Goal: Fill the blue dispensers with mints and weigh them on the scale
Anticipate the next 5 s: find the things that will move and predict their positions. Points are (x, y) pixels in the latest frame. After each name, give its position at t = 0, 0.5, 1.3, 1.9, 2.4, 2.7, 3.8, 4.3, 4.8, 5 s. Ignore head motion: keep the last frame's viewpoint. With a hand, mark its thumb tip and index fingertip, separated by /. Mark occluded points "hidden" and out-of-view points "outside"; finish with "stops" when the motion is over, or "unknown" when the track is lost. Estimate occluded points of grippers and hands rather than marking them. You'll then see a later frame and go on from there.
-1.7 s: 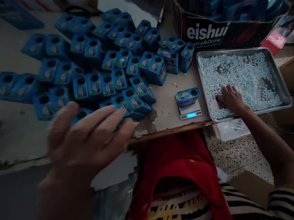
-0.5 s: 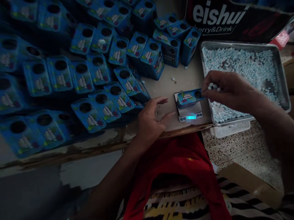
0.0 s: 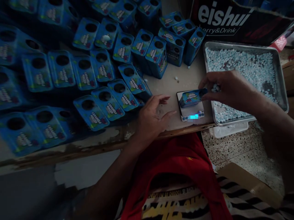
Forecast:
left hand: (175, 110)/(170, 98) (178, 114)/(174, 111) (203, 101)/(197, 100) (210, 91)/(203, 94) (182, 96)/(178, 91) (174, 98)/(169, 89) (160, 88)/(160, 86) (159, 85)/(159, 86) (163, 79)/(168, 82) (213, 53)/(215, 56)
right hand: (201, 98)/(199, 93) (226, 91)/(229, 91) (228, 94)/(230, 96) (217, 88)/(219, 88) (209, 92)/(201, 96) (208, 91)/(197, 92) (192, 70)/(187, 68) (191, 70)/(187, 72) (218, 75)/(218, 72) (222, 92)/(223, 89)

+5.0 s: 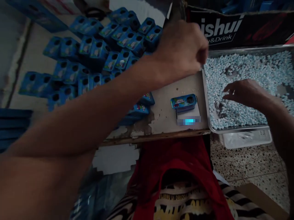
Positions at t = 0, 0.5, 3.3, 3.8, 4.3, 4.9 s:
left hand: (196, 60)/(203, 63) (169, 80)/(168, 73) (161, 130)/(167, 126) (178, 117)/(174, 100) (176, 114)/(174, 102) (173, 113)/(170, 103)
right hand: (223, 97)/(223, 93) (224, 106)/(224, 101) (229, 91)/(234, 94) unknown

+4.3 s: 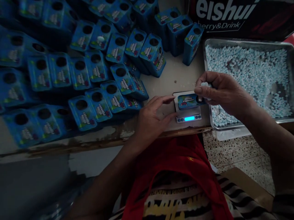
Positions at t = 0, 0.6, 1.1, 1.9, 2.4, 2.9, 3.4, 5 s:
left hand: (178, 111)/(175, 98) (174, 111)/(171, 99) (190, 100)/(190, 94) (182, 100)/(176, 93) (174, 103)/(169, 92) (179, 104)/(172, 95) (180, 106)/(172, 94) (192, 95)/(195, 92)
right hand: (188, 90)/(198, 91) (201, 76)/(207, 83) (231, 94)/(234, 91) (200, 105)/(198, 102) (206, 94)/(211, 92) (243, 96)/(250, 94) (225, 85)/(226, 84) (237, 91)/(240, 89)

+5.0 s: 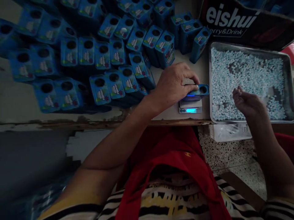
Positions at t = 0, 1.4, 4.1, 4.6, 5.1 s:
left hand: (195, 88)/(198, 84) (168, 90)/(164, 79) unknown
right hand: (235, 90)/(238, 88) (197, 93)/(199, 92) (211, 59)/(213, 58) (212, 103)/(216, 89) (243, 90)/(247, 90)

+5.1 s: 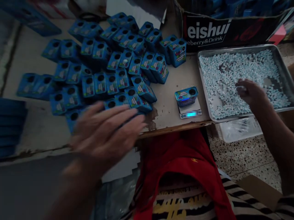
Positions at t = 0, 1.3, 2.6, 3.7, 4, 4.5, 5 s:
blue mint dispenser: (187, 96) (215, 87) (186, 97) (186, 97) (192, 93) (208, 86) (187, 100)
left hand: (144, 122)/(130, 111) (219, 92)/(217, 82) (172, 109)/(165, 100) (184, 107)/(173, 91) (193, 100)/(189, 89) (204, 87)/(208, 81) (191, 108)/(181, 96)
right hand: (236, 84)/(241, 84) (267, 42)/(241, 59) (215, 90)/(218, 90) (218, 85)/(216, 85) (217, 82)/(217, 80) (222, 81)/(216, 86) (226, 87)/(224, 84)

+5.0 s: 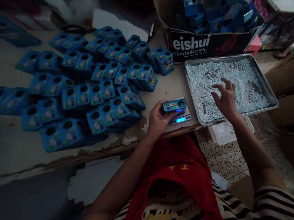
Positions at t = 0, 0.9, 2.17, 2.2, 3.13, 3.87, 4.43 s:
blue mint dispenser: (175, 106) (172, 106) (182, 99) (182, 100) (169, 97) (167, 100) (167, 98)
left hand: (180, 113)/(170, 102) (157, 111)/(153, 105) (182, 103)/(188, 98) (181, 103)/(188, 97) (174, 105)/(182, 99) (170, 108)/(177, 98) (170, 103)/(167, 93)
right hand: (212, 92)/(211, 89) (211, 100)/(211, 100) (196, 90)/(192, 95) (195, 90)/(191, 96) (183, 100)/(181, 96) (173, 98)/(177, 98) (191, 92)/(190, 90)

